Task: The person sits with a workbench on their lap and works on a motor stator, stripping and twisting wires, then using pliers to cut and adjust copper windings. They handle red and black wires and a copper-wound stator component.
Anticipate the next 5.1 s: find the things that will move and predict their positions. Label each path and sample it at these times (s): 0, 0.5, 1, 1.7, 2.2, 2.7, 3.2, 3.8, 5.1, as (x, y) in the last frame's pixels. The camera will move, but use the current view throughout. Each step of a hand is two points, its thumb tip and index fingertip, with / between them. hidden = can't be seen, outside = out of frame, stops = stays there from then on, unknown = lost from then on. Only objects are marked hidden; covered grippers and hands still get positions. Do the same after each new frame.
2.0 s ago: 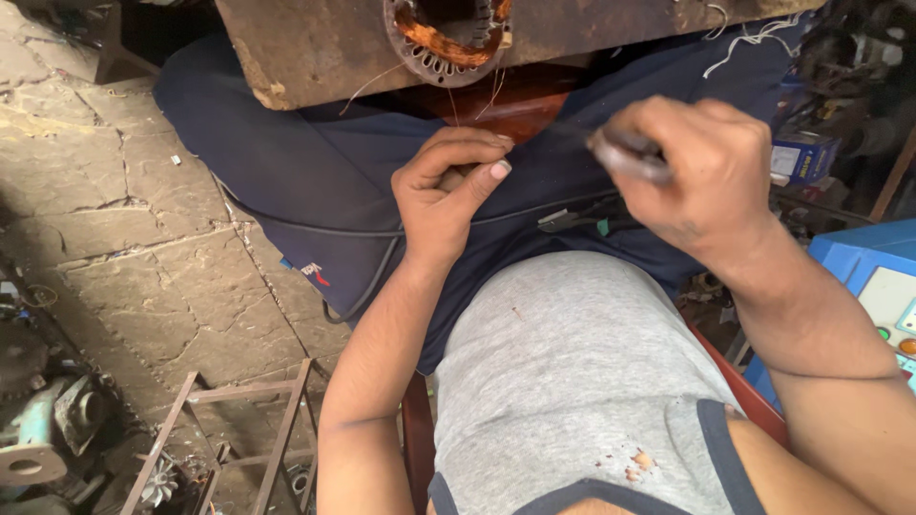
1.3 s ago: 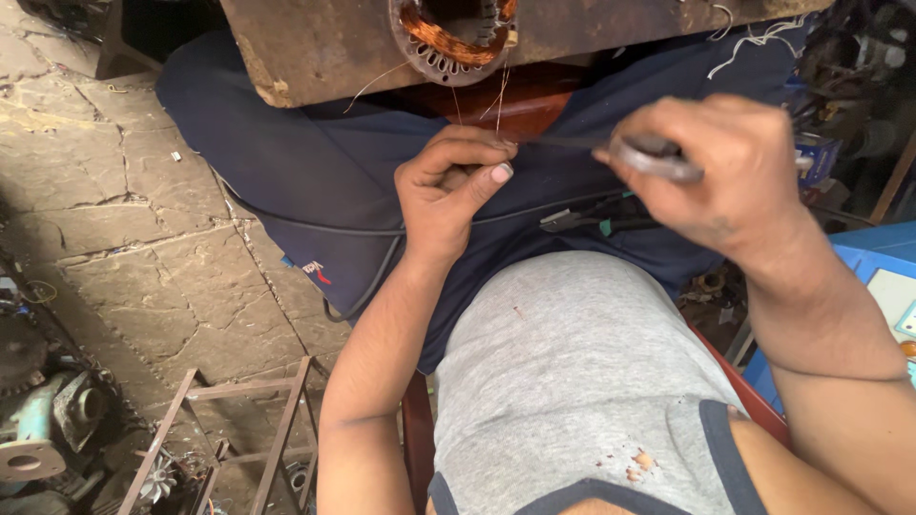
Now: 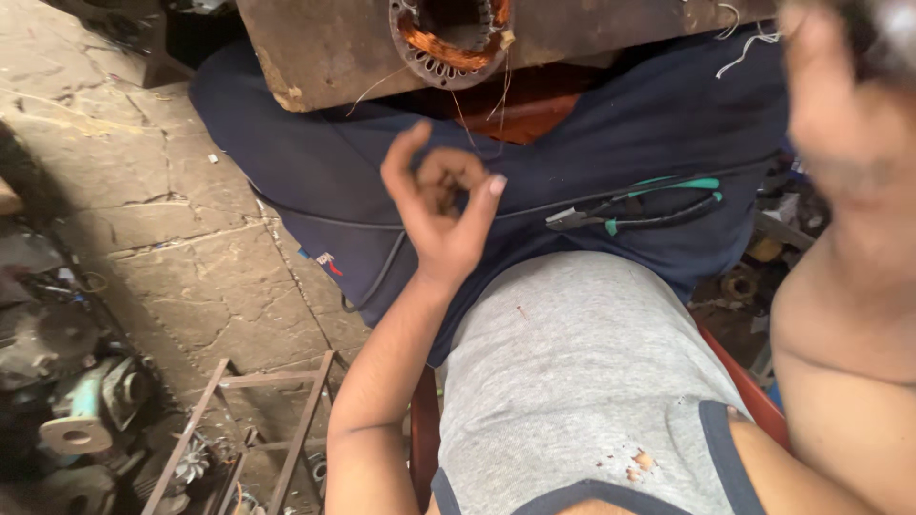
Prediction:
metal scissors: (873, 31) hidden hidden hidden hidden hidden hidden outside outside
black cable with red and black leads: (375, 226) (451, 230) (462, 217) (474, 182) (483, 162) (522, 187) (478, 229) (424, 270) (393, 245)
left hand: (494, 180)/(425, 129) (410, 258)/(374, 246) (395, 245)/(380, 242) (366, 268)/(352, 269) (378, 223)/(370, 218) (374, 214)/(365, 220) (313, 223)/(307, 196) (86, 151)/(90, 115) outside

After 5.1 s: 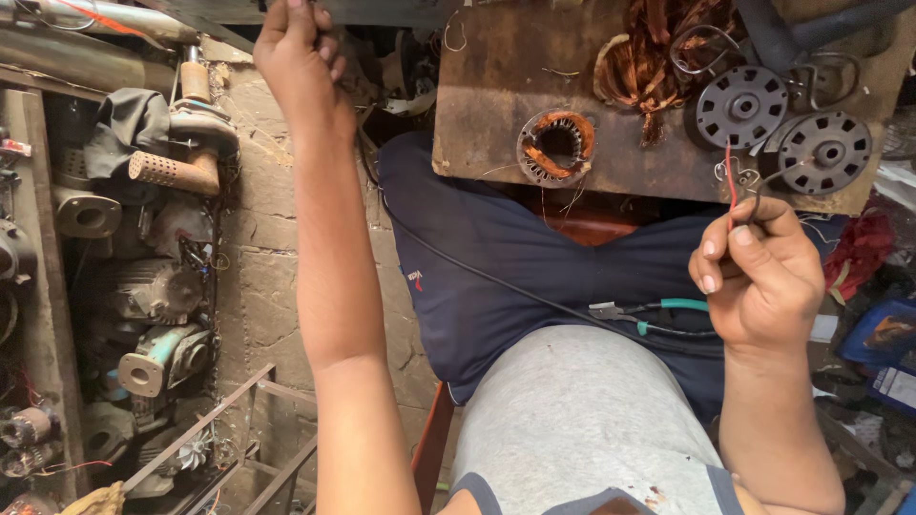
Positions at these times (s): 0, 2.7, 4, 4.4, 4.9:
left hand: outside/(312, 9) outside (585, 277)/(591, 289) (592, 283)/(599, 294) (591, 284)/(597, 294)
right hand: (748, 230)/(743, 231) (735, 235)/(723, 229) (663, 278)/(661, 265) stops

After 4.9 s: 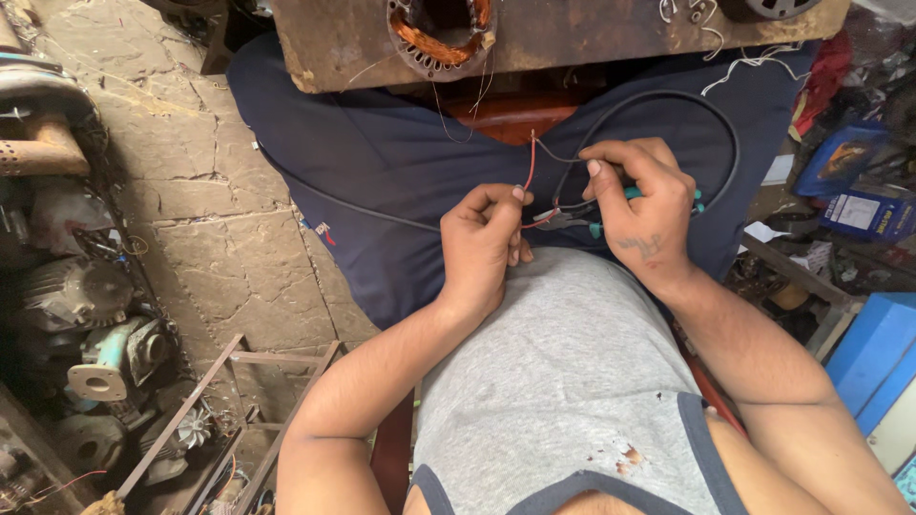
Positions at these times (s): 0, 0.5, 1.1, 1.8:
black cable with red and black leads: (386, 216) (386, 215) (376, 224) (434, 246)
left hand: (517, 192)/(528, 202) (529, 204)/(536, 206) (579, 146)/(582, 135) (269, 113)/(242, 117)
right hand: (597, 162)/(589, 153) (591, 157)/(587, 148) (596, 178)/(595, 171) (674, 137)/(665, 132)

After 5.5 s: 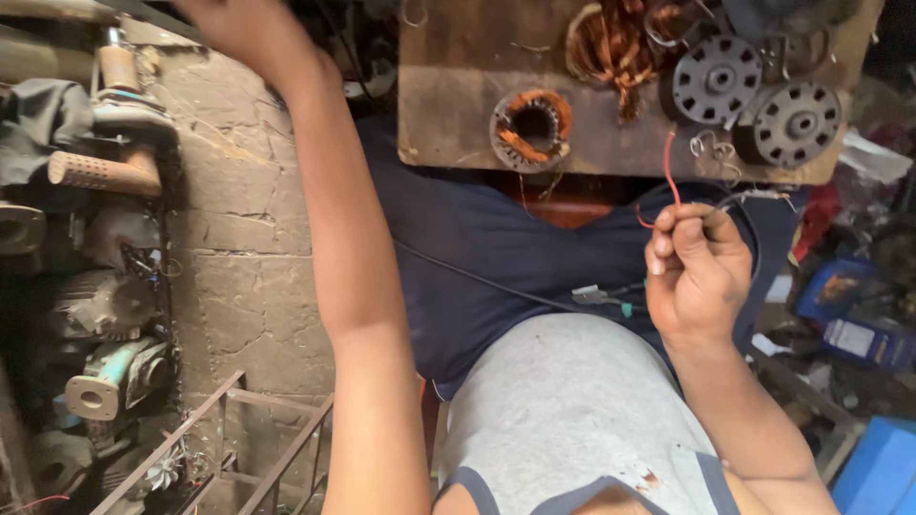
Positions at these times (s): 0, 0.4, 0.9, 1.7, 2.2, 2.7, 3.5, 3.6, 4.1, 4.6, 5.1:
black cable with red and black leads: (479, 279) (444, 266) (453, 267) (451, 269) (449, 268) (449, 271) (450, 274) (450, 273) (451, 274) (450, 272) (438, 263)
left hand: outside (573, 274)/(576, 267) (567, 266)/(575, 276) (541, 261)/(548, 269) (546, 263)/(554, 268) (549, 265)/(558, 270) (552, 262)/(561, 266) (550, 261)/(560, 266) (548, 260)/(557, 264) (549, 260)/(559, 266) (496, 271)/(502, 276)
right hand: (693, 223)/(686, 218) (644, 260)/(647, 249) (595, 276)/(597, 266) (602, 242)/(601, 233) (588, 236)/(586, 228) (588, 236)/(586, 228) (588, 237)/(587, 230) (588, 237)/(587, 230) (589, 237)/(587, 231) (592, 236)/(590, 229) (616, 254)/(618, 244)

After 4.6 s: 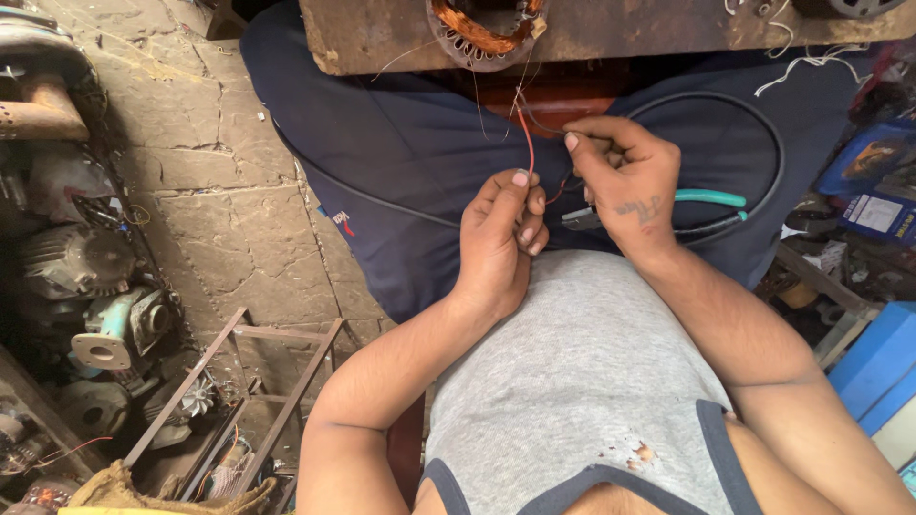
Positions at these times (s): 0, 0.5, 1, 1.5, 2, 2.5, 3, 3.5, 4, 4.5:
black cable with red and black leads: (401, 207) (381, 200) (475, 232) (475, 232) (476, 232) (478, 231) (476, 231) (478, 231) (382, 200) (384, 201)
left hand: (519, 177)/(533, 183) (455, 201)/(464, 205) (413, 134)/(425, 136) (415, 132)/(429, 137) (417, 131)/(430, 134) (425, 139)/(439, 144) (425, 132)/(439, 136) (426, 131)/(442, 137) (477, 175)/(484, 180) (494, 173)/(502, 177)
right hand: (572, 138)/(570, 129) (603, 160)/(605, 147) (571, 147)/(571, 138) (576, 143)/(576, 135) (566, 147)/(565, 135) (567, 144)/(567, 134) (566, 146)/(566, 137) (567, 145)/(567, 136) (581, 147)/(582, 139) (579, 146)/(580, 138)

